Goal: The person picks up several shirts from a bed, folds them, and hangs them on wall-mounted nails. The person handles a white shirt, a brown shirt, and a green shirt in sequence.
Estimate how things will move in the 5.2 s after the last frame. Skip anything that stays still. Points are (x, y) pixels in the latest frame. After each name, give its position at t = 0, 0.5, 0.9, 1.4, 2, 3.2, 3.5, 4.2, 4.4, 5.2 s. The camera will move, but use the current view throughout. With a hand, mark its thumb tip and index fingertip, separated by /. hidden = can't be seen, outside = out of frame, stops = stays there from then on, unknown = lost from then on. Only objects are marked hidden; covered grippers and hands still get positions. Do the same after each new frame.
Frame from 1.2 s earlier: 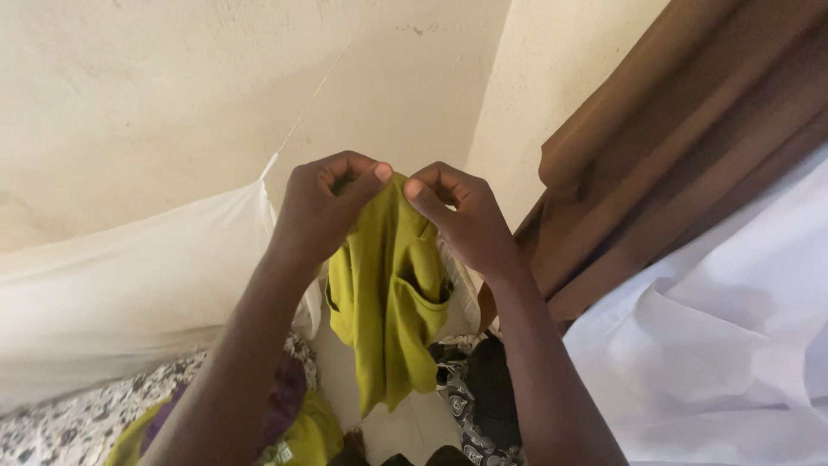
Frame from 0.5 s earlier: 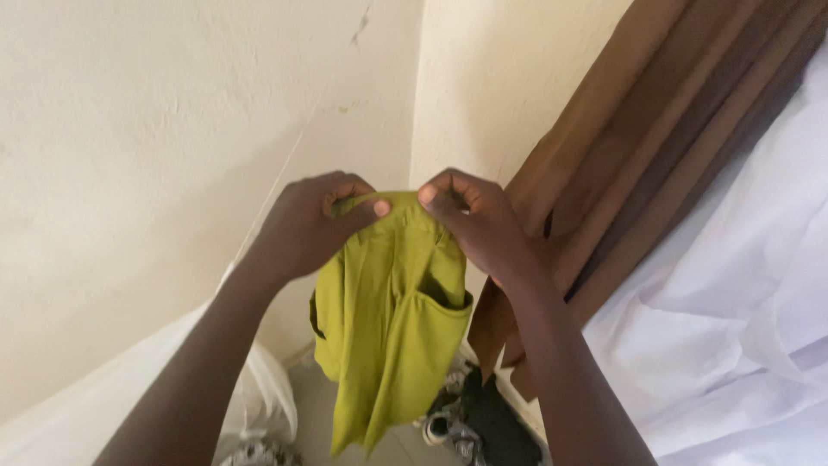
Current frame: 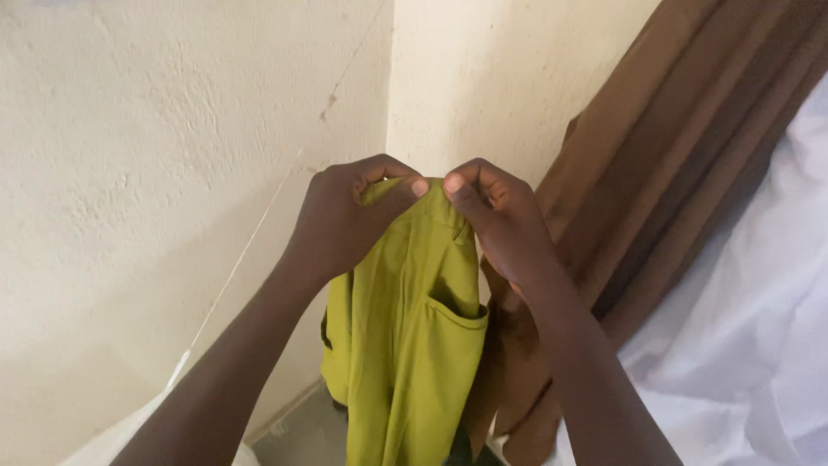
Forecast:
lime green garment: (405, 330) (412, 257) (421, 216) (432, 143) (471, 72) (561, 4) (549, 33) (547, 34) (532, 27) (520, 25)
left hand: (423, 188)/(416, 192) (443, 101)/(444, 110) (460, 70)/(455, 89) outside outside outside outside outside outside outside
right hand: (448, 181)/(441, 198) (463, 99)/(457, 123) (477, 73)/(467, 93) outside/(492, 8) outside outside outside outside outside outside

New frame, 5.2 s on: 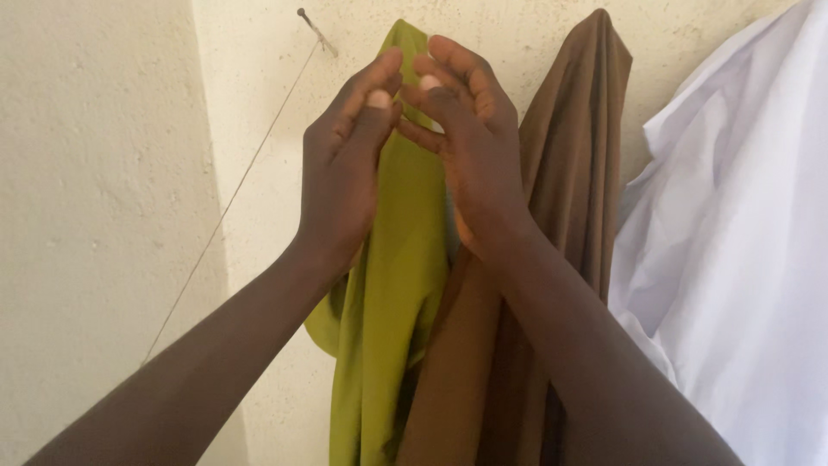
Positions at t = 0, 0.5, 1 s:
left hand: (375, 103)/(398, 60) (317, 160)/(360, 131) (139, 268)/(235, 196)
right hand: (436, 87)/(436, 46) (454, 138)/(427, 106) (380, 217)/(342, 173)

